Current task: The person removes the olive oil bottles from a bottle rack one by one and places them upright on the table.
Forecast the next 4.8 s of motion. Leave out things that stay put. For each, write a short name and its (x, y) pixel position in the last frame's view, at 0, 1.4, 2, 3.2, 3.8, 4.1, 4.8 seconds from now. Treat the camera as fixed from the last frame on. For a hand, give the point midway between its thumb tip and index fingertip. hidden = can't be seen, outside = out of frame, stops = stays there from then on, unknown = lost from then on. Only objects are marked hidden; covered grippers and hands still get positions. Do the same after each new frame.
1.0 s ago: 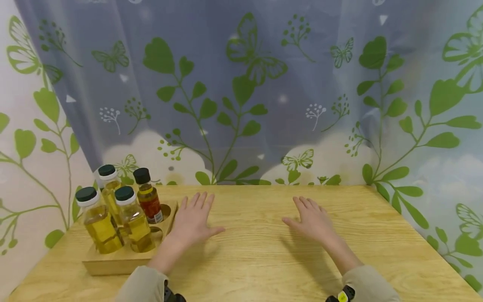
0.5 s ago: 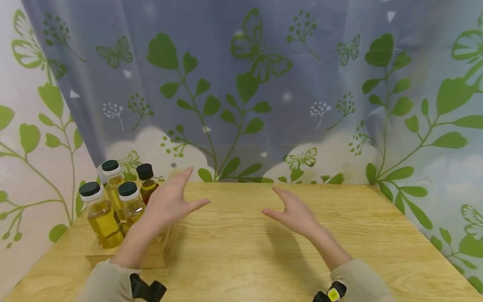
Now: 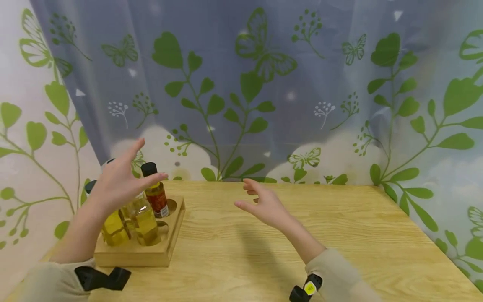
wooden four-hole bottle rack: (143, 237) (140, 238) (140, 238) (140, 238) (146, 239) (156, 239) (189, 236)
black-capped oil bottle with red label: (155, 194) (155, 194) (155, 194) (155, 194) (162, 196) (172, 195) (204, 193)
green-capped clear olive oil bottle: (144, 218) (144, 218) (144, 218) (144, 218) (149, 219) (161, 219) (198, 215)
green-capped clear olive oil bottle: (122, 191) (122, 191) (122, 191) (122, 191) (127, 194) (139, 193) (175, 190)
green-capped clear olive oil bottle: (112, 223) (112, 223) (112, 223) (112, 223) (115, 220) (127, 219) (165, 214)
left hand: (159, 155) (106, 231) (121, 239) (125, 236) (128, 236) (139, 235) (171, 230)
right hand: (239, 188) (174, 224) (167, 232) (168, 231) (174, 233) (185, 232) (216, 229)

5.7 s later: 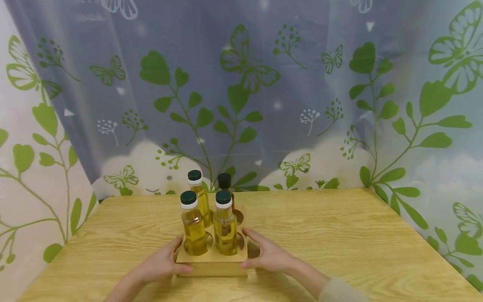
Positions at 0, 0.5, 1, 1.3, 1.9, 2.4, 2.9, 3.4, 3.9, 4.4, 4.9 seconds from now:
wooden four-hole bottle rack: (214, 247) (231, 249) (237, 250) stops
black-capped oil bottle with red label: (228, 200) (240, 197) (245, 201) (245, 201) (245, 201) (245, 201) (245, 201) (251, 192) (263, 181) (286, 184) (316, 193)
green-capped clear olive oil bottle: (225, 226) (245, 228) (252, 230) stops
green-capped clear olive oil bottle: (200, 200) (216, 199) (222, 200) stops
green-capped clear olive oil bottle: (193, 226) (212, 229) (218, 230) stops
left hand: (192, 244) (207, 247) (213, 249) (214, 248) (216, 246) unknown
right hand: (242, 239) (259, 241) (265, 242) (270, 232) (262, 206) (253, 201) (246, 201) (252, 193) (260, 179) (285, 176) (313, 184)

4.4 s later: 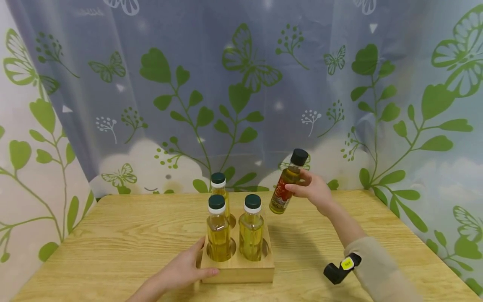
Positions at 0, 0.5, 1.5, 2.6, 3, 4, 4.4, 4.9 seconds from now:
black-capped oil bottle with red label: (287, 185) (317, 195) (325, 206) stops
right hand: (286, 176) (314, 185) (322, 195) (328, 200) (305, 205) (253, 215) (248, 219) (251, 216)

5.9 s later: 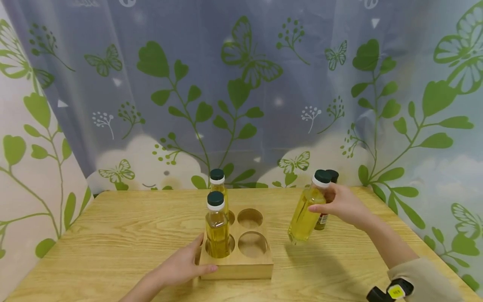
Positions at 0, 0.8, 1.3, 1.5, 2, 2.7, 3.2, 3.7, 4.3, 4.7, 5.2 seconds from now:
green-capped clear olive oil bottle: (308, 210) (335, 224) (335, 225) (337, 225) (341, 225) stops
right hand: (310, 200) (332, 211) (332, 208) (333, 209) (338, 207) (357, 215) (332, 214) (296, 203) (266, 189) (250, 186) (233, 188)

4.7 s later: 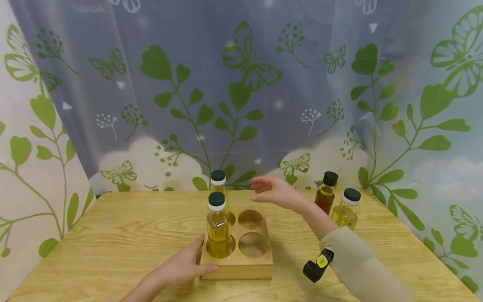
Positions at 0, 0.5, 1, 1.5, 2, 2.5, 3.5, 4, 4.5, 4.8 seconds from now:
green-capped clear olive oil bottle: (222, 197) (222, 197) (222, 197) (222, 197) (227, 191) (244, 182) (281, 189) (283, 198) (282, 201) (282, 202)
right hand: (251, 187) (234, 189) (223, 192) (221, 193) (229, 183) (248, 168) (282, 174) (283, 182) (282, 186) (281, 188)

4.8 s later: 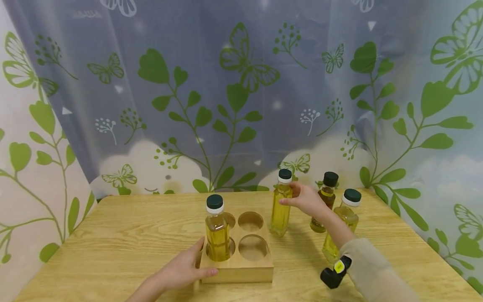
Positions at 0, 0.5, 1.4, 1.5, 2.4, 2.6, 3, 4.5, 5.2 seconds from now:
green-capped clear olive oil bottle: (217, 231) (217, 231) (217, 231) (217, 231) (217, 231) (217, 231) (218, 230) (233, 214) (269, 208)
right hand: (281, 189) (282, 190) (284, 202) (280, 203) (235, 210) (227, 215) (220, 221) (233, 201) (269, 194)

